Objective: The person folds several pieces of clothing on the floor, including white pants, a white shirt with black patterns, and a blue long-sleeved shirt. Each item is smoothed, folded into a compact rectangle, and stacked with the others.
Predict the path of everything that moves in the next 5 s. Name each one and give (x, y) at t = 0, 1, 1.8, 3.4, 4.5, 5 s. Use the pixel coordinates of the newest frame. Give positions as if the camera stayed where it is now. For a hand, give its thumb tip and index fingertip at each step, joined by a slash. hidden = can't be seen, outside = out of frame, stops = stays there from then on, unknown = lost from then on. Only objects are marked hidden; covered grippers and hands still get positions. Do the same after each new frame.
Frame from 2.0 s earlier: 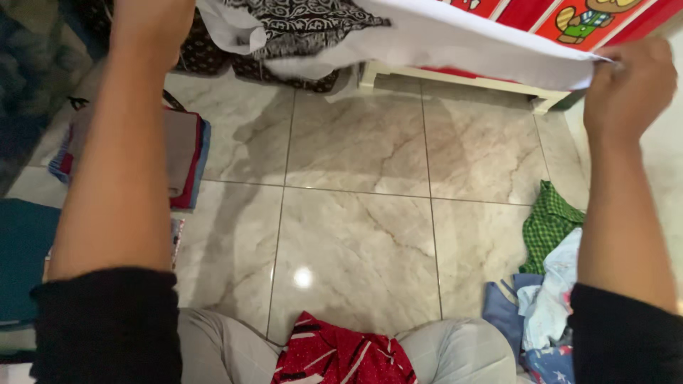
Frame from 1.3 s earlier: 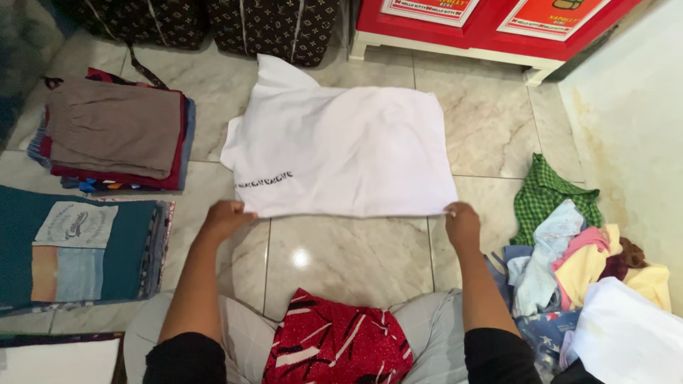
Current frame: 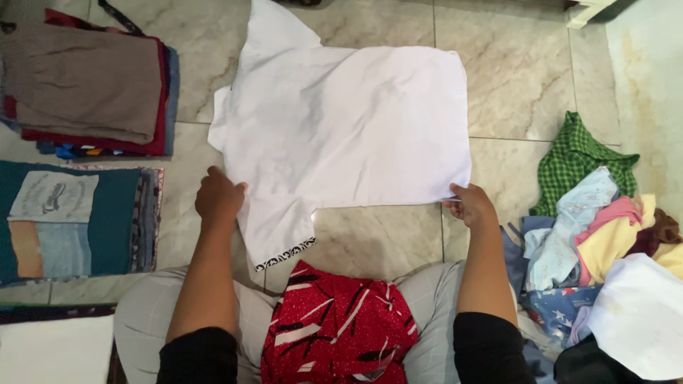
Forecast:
white shirt with black patterned trim: (341, 128) (348, 127) (346, 34) outside (337, 152) (329, 136)
left hand: (243, 186)/(221, 180) (236, 146)/(243, 140) outside unknown
right hand: (456, 186)/(456, 188) (500, 161)/(492, 156) (613, 53)/(606, 55) (612, 70)/(614, 64) (389, 194)/(396, 170) (426, 157)/(448, 145)

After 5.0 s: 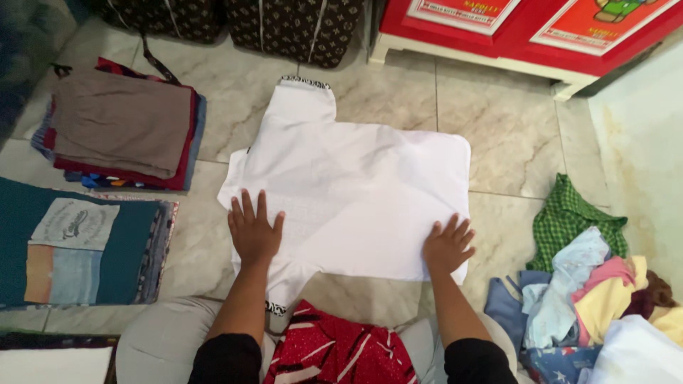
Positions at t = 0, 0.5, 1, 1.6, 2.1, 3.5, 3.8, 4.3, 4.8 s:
white shirt with black patterned trim: (347, 198) (350, 217) (349, 212) (351, 214) (348, 216) (348, 222) (348, 219) stops
left hand: (283, 212)/(261, 188) (337, 215)/(339, 190) (319, 178)/(317, 157) (297, 175)/(283, 153) (260, 249)/(253, 218) (256, 290)/(258, 281) (252, 241)/(250, 242) (253, 239)/(239, 241) (250, 229)/(238, 230)
right hand: (434, 222)/(455, 212) (374, 215)/(376, 194) (396, 183)/(401, 163) (441, 178)/(459, 167) (449, 247)/(470, 233) (445, 291)/(443, 283) (456, 258)/(460, 256) (459, 249)/(465, 251) (461, 250)/(466, 255)

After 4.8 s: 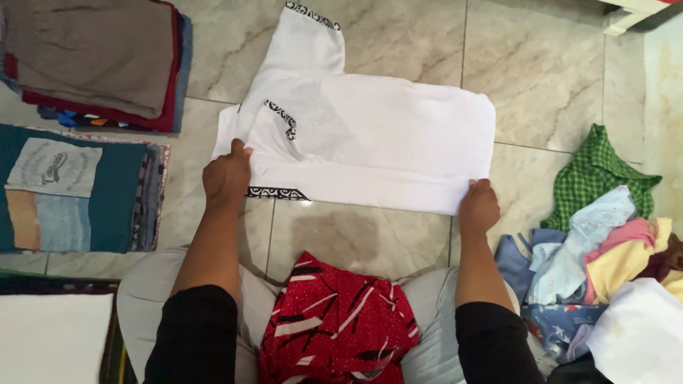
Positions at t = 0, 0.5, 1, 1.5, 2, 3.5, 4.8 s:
white shirt with black patterned trim: (357, 141) (359, 143) (360, 143) (356, 143) (353, 150) (344, 151) (356, 134)
left hand: (251, 150)/(239, 150) (320, 194)/(321, 187) (302, 185)/(291, 145) (289, 179)/(254, 136) (306, 180)/(271, 148) (238, 141)/(258, 157) (281, 72)/(265, 48)
right hand: (473, 182)/(477, 187) (390, 199)/(393, 172) (444, 184)/(464, 169) (439, 180)/(463, 165) (290, 143)/(312, 137) (304, 196)/(287, 188) (451, 106)/(471, 88)

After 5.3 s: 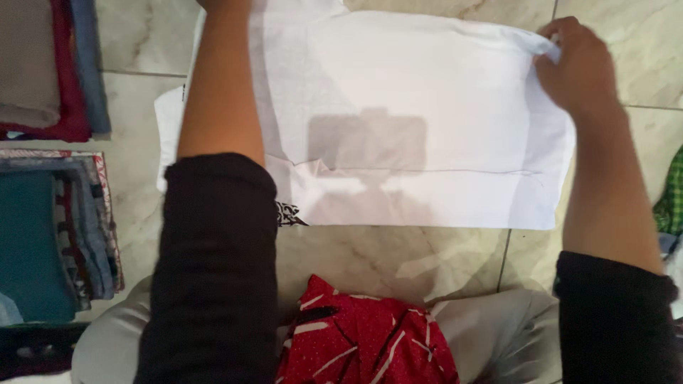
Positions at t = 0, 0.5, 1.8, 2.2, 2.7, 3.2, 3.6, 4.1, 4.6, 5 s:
white shirt with black patterned trim: (368, 119) (366, 127) (359, 192) (357, 198) (345, 194) (347, 192) (359, 193) (371, 215) (358, 212) (375, 200)
right hand: (547, 59)/(553, 36) (584, 94)/(592, 91) (440, 189)/(470, 149) (465, 170)/(493, 140) (507, 162)/(509, 160) (420, 179)/(436, 143) (516, 154)/(547, 138) (305, 221)/(302, 189) (297, 269)/(283, 269) (314, 172)/(323, 164)

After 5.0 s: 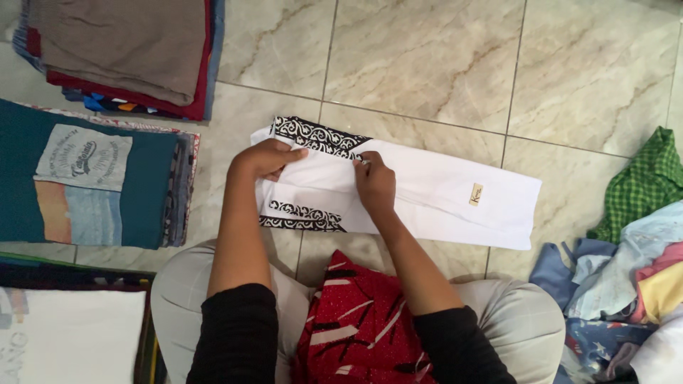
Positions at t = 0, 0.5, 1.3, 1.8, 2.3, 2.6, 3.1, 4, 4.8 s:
white shirt with black patterned trim: (399, 190) (372, 191) (394, 192) (419, 196) (429, 186) (420, 189) (380, 180) (372, 180) (374, 169)
left hand: (303, 146)/(289, 164) (348, 163)/(348, 150) (392, 205)/(395, 161) (417, 235)/(445, 164) (442, 227)/(465, 170) (382, 173)/(402, 169) (348, 176)/(342, 150) (332, 166)/(318, 132) (393, 199)/(399, 162)
right hand: (356, 162)/(363, 158) (375, 173)/(387, 151) (501, 203)/(540, 209) (538, 203)/(541, 188) (538, 203)/(558, 169) (455, 198)/(469, 160) (449, 165)/(461, 142) (444, 153)/(446, 152) (392, 182)/(404, 152)

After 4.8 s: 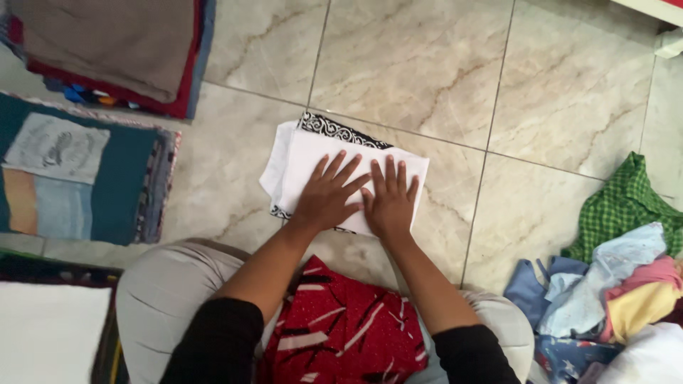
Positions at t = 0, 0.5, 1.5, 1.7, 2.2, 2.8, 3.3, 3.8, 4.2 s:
white shirt with black patterned trim: (347, 179) (345, 180) (353, 180) (355, 178) (381, 184) (371, 177) (376, 175) (379, 180) (370, 166)
left hand: (364, 209)/(370, 172) (335, 171)/(323, 135) (349, 188)/(339, 149) (350, 178)/(335, 163) (342, 144)/(379, 149) (356, 170)/(345, 140) (371, 191)/(361, 156) (375, 185)/(370, 148) (368, 211)/(360, 162)
right hand: (364, 193)/(376, 164) (380, 176)/(403, 152) (390, 183)/(418, 165) (400, 189)/(431, 171) (393, 244)/(379, 228) (376, 212)/(382, 187) (383, 191)/(404, 166) (386, 165)/(404, 139) (375, 190)/(393, 163)

